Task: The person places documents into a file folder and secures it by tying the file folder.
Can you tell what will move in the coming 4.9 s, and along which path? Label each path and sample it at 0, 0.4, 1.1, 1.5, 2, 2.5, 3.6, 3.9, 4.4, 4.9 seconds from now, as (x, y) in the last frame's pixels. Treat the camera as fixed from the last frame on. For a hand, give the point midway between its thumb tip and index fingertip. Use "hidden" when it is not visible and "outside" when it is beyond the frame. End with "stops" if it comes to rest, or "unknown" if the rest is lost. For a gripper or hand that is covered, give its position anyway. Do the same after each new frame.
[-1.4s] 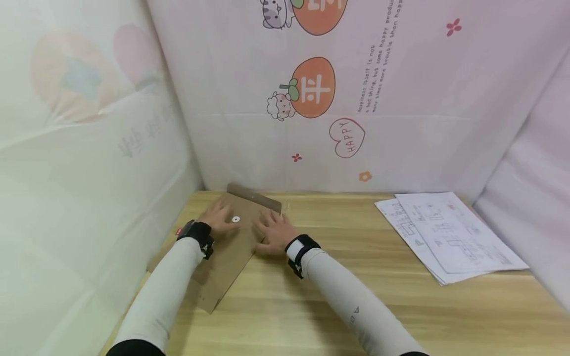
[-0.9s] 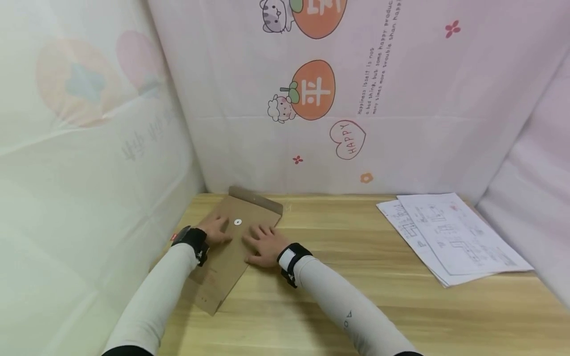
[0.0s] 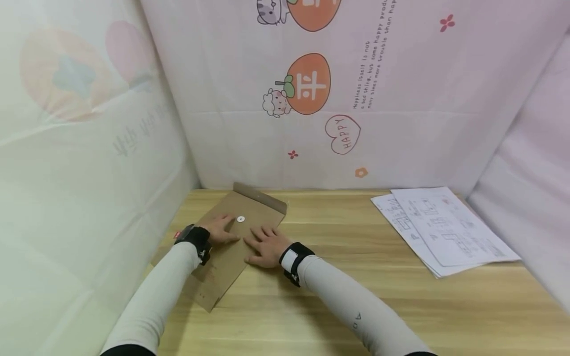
brown kraft file envelope: (224, 243) (229, 244) (240, 249) (246, 251) (253, 252) (267, 254) (288, 264) stops
left hand: (241, 225) (249, 226) (262, 232) (270, 235) (277, 237) unknown

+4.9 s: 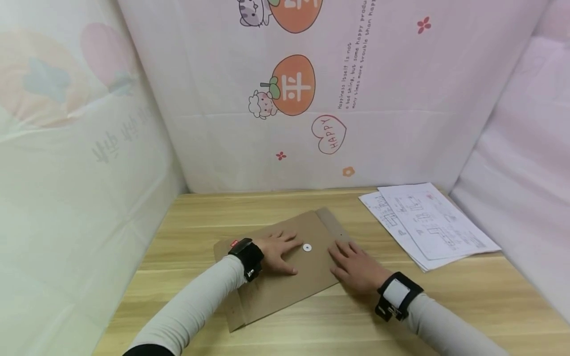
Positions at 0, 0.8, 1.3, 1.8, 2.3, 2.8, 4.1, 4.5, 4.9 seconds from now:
brown kraft file envelope: (281, 264) (280, 256) (281, 256) (281, 255) (281, 254) (280, 249) stops
left hand: (305, 255) (320, 266) (329, 272) (332, 273) (338, 276) (329, 269) (342, 269) (343, 268) (346, 271)
right hand: (336, 258) (342, 258) (343, 257) (355, 253) (355, 254) stops

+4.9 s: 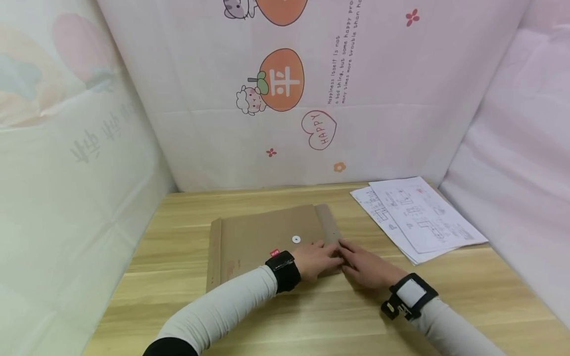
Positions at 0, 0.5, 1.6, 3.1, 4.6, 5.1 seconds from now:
right hand: (346, 255) (351, 250) (451, 228) (459, 233) unknown

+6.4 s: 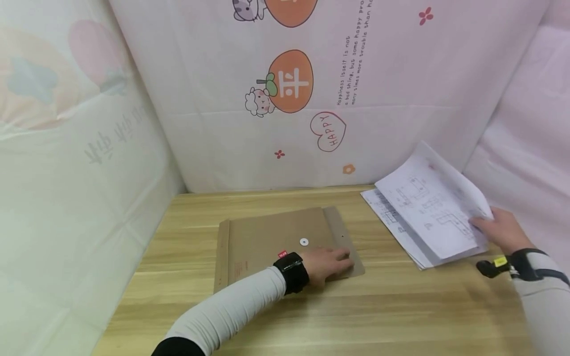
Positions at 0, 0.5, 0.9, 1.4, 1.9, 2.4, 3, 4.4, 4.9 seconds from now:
sheaf of white technical drawings: (433, 204) (412, 204) (393, 214) (384, 219) (374, 224) (365, 229) (360, 239) (345, 221) (346, 222)
left hand: (345, 272) (345, 271) (341, 272) (335, 265) (315, 243) (308, 229) (312, 230) (306, 218) (305, 222)
right hand: (480, 216) (453, 213) (434, 218) (425, 221) (416, 226) (408, 230) (399, 234) (399, 227) (397, 226)

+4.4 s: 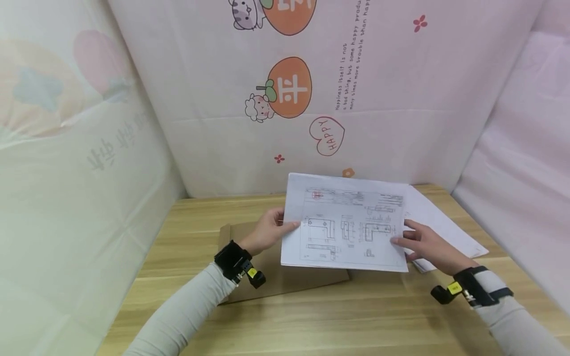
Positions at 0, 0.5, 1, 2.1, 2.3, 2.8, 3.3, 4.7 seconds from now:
sheaf of white technical drawings: (345, 223) (346, 224) (349, 227) (352, 228) (356, 228) (373, 223) (385, 224) (396, 231)
left hand: (306, 221) (305, 224) (308, 229) (313, 231) (311, 229) (310, 239) (338, 272) (332, 260)
right hand: (398, 229) (396, 228) (398, 225) (398, 228) (402, 227) (418, 222) (431, 221) (441, 231)

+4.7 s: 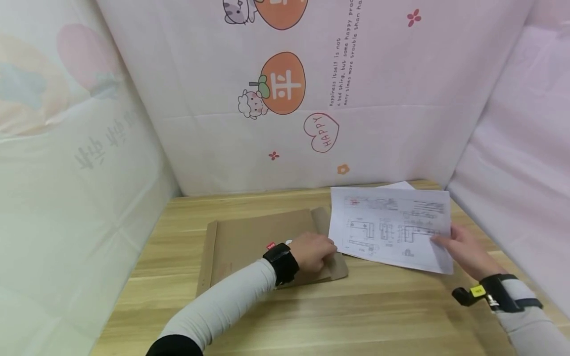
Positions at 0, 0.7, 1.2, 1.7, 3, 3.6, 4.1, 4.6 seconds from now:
sheaf of white technical drawings: (390, 227) (374, 232) (369, 231) (365, 235) (338, 244) (328, 246) stops
left hand: (326, 257) (315, 250) (312, 247) (313, 249) (317, 255) (319, 259) (319, 255) (313, 247)
right hand: (435, 227) (419, 229) (411, 227) (407, 228) (384, 234) (371, 238) stops

